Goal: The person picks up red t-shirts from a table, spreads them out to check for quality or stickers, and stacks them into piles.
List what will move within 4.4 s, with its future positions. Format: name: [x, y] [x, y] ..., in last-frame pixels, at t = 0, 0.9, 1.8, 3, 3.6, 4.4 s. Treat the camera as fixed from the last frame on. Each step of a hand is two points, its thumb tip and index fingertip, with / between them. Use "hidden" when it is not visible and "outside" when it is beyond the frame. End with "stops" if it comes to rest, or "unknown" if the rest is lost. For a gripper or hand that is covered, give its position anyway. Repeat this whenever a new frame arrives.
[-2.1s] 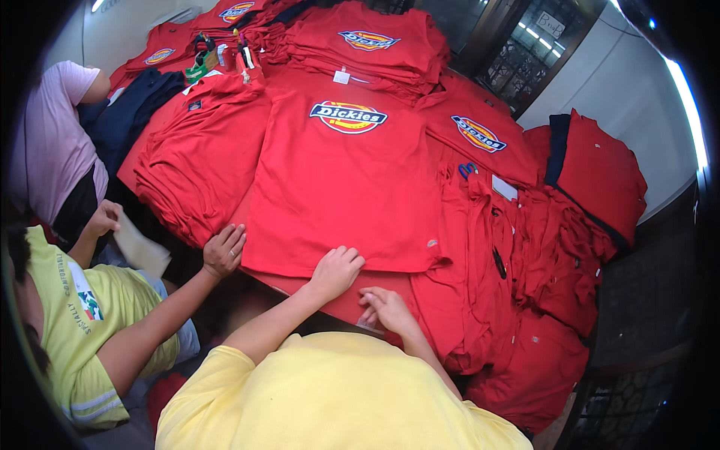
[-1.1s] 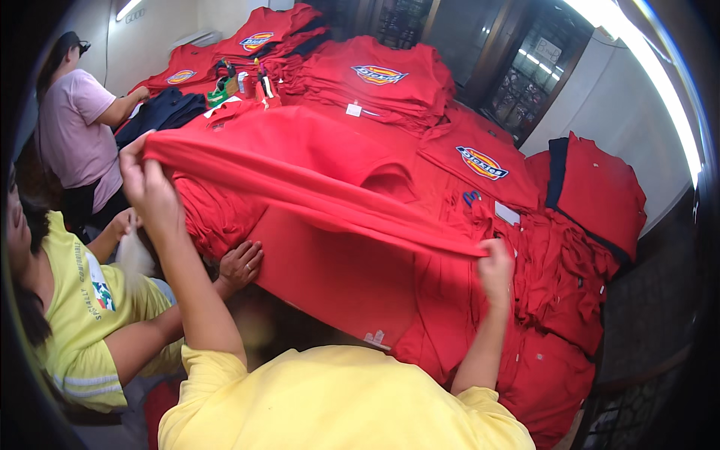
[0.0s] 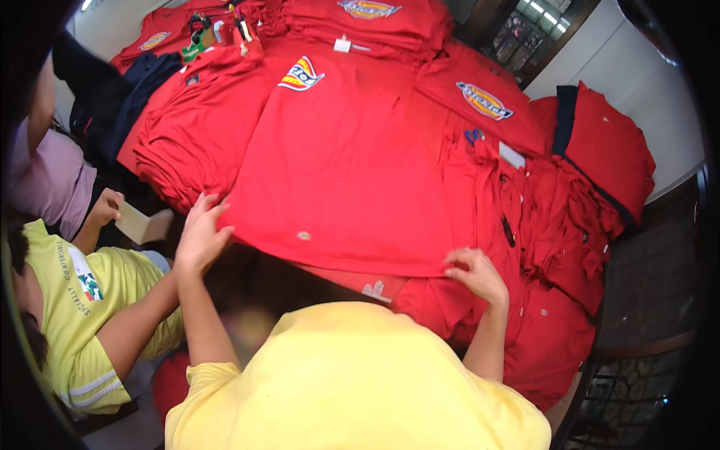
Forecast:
red sleeveless Dickies t-shirt: [343, 174] [331, 196] [346, 176] [345, 177] [347, 178] [352, 173]
left hand: [218, 218]/[223, 204] [306, 241]/[313, 222] [348, 134]/[350, 118] unknown
right hand: [456, 264]/[452, 260] [362, 260]/[363, 238] [383, 152]/[382, 132] [374, 144]/[370, 125] [384, 139]/[369, 124] [385, 139]/[375, 120]

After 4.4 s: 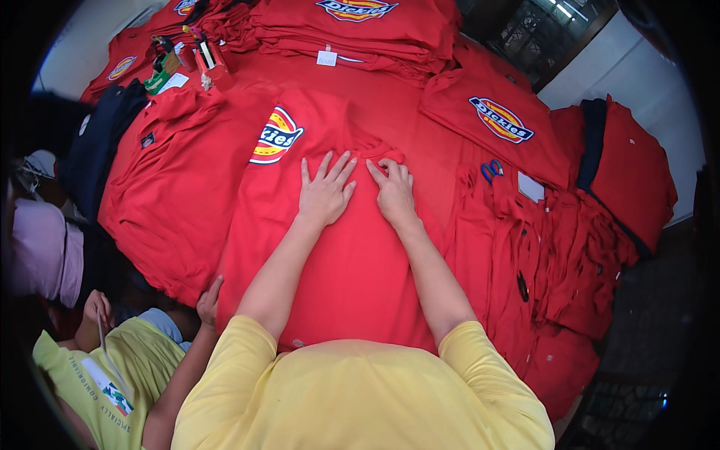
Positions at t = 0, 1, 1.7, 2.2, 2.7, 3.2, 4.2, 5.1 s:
red sleeveless Dickies t-shirt: [349, 231] [334, 235] [335, 239] [329, 237] [341, 257] [273, 235] [349, 234] [346, 252]
left hand: [353, 186]/[354, 159] [345, 173]/[346, 173] [344, 184]/[340, 184] [251, 223]/[234, 216] [292, 261]/[277, 242] [138, 267]/[120, 254] [320, 269]/[321, 243] [323, 275]/[331, 255]
right hand: [384, 184]/[371, 162] [354, 168]/[356, 168] [357, 184]/[351, 175] [403, 160]/[400, 147] [333, 180]/[325, 174] outside [371, 284]/[386, 255] [367, 276]/[377, 251]

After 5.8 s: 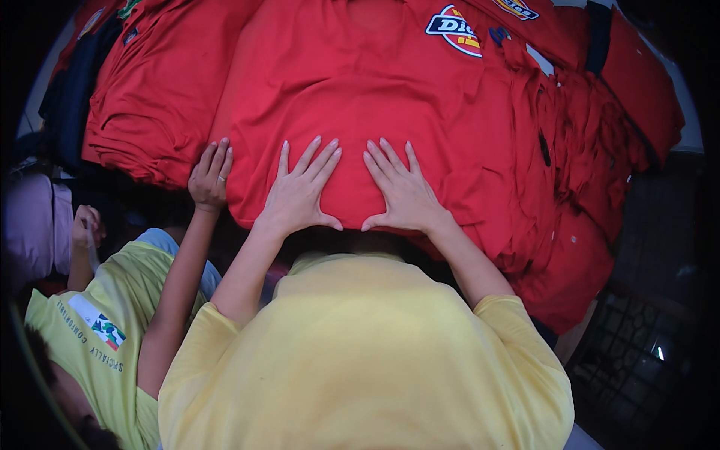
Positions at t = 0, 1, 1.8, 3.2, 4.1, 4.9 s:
red sleeveless Dickies t-shirt: [354, 118] [356, 100] [357, 94] [332, 148] [324, 105] [346, 110]
left hand: [341, 224]/[337, 148] [334, 56]/[334, 34] [347, 43]/[343, 21] [246, 160]/[240, 149] [186, 113]/[182, 110] [301, 67]/[298, 67]
right hand: [363, 224]/[369, 152] [376, 71]/[387, 45] [373, 46]/[377, 24] [326, 72]/[305, 70] outside [354, 58]/[339, 51]

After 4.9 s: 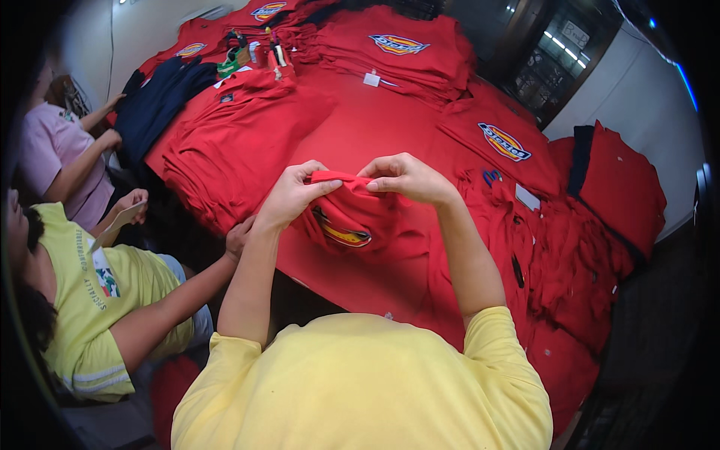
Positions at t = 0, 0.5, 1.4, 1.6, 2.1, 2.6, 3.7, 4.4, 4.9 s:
red sleeveless Dickies t-shirt: [358, 219] [353, 217] [361, 217] [376, 194] [422, 227] [351, 267] [381, 266] [394, 246] [295, 236]
left hand: [338, 184]/[336, 184] [329, 176]/[334, 179] [328, 187]/[325, 173] [294, 213]/[289, 190] [262, 209]/[260, 206] [169, 253]/[161, 250] [289, 218]/[300, 218] [262, 209]/[252, 210] [157, 188]/[156, 195]
right hand: [369, 187]/[362, 180] [364, 173]/[356, 157] [371, 162]/[374, 168] [500, 119]/[495, 119] [598, 174]/[592, 172] [522, 210]/[523, 210] [489, 216]/[486, 214] [566, 217]/[562, 220] [544, 206]/[537, 209]

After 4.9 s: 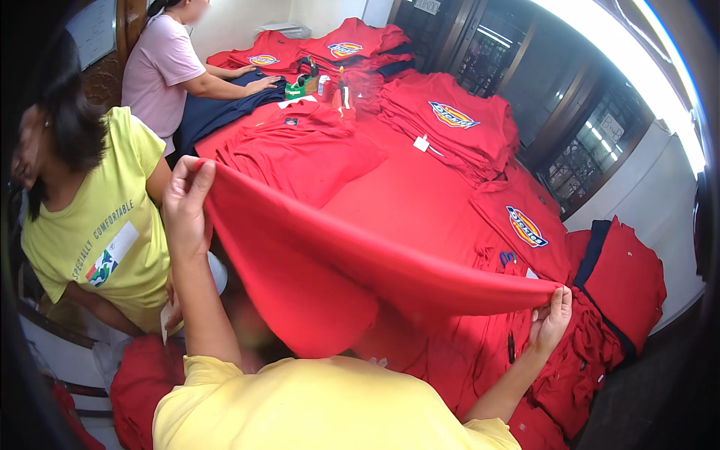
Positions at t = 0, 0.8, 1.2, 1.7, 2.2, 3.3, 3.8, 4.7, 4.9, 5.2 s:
red sleeveless Dickies t-shirt: [349, 270] [373, 255] [435, 195] [392, 273] [416, 272] [372, 280] [370, 286] [364, 297] [367, 295] [370, 285]
left hand: [212, 165]/[207, 172] [196, 149]/[198, 135] [254, 128]/[258, 105] [286, 279]/[276, 278] [211, 193]/[205, 197] [265, 272]/[261, 271] [263, 293]/[258, 293] [319, 215]/[312, 214] [329, 213]/[336, 217] [324, 197]/[336, 200]
right hand: [566, 289]/[560, 291] [561, 252]/[565, 239] [580, 243]/[580, 232] [463, 334]/[469, 333] [585, 309]/[585, 305] [457, 340]/[464, 340] [462, 349]/[465, 352] [427, 279]/[415, 284] [437, 269]/[419, 270] [463, 251]/[460, 247]

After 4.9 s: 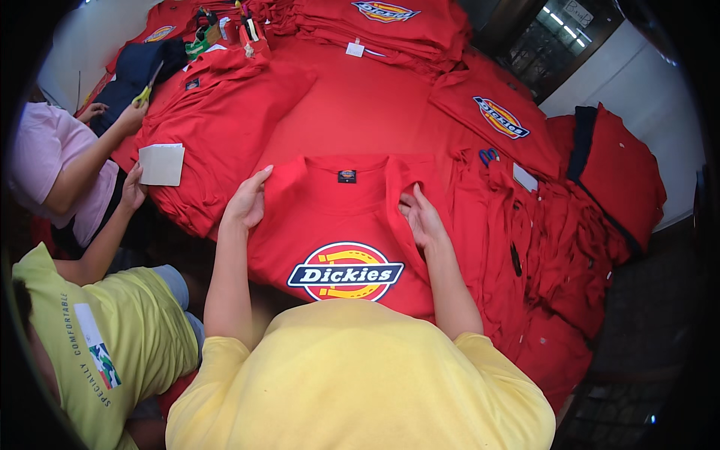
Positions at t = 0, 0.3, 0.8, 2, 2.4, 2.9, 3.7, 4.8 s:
red sleeveless Dickies t-shirt: [343, 242] [343, 232] [339, 239] [382, 231] [420, 327] outside [378, 217] [338, 192]
left hand: [269, 169]/[279, 169] [257, 153]/[272, 149] [253, 169]/[261, 170] [183, 261]/[186, 246] [97, 243]/[85, 212] outside [167, 124]/[163, 113] [248, 231]/[236, 223]
right hand: [413, 188]/[394, 192] [438, 159]/[433, 155] [432, 167]/[434, 170] [547, 210]/[547, 208] [609, 239]/[608, 232] [571, 23]/[562, 15] [592, 159]/[578, 138] [432, 232]/[446, 215]

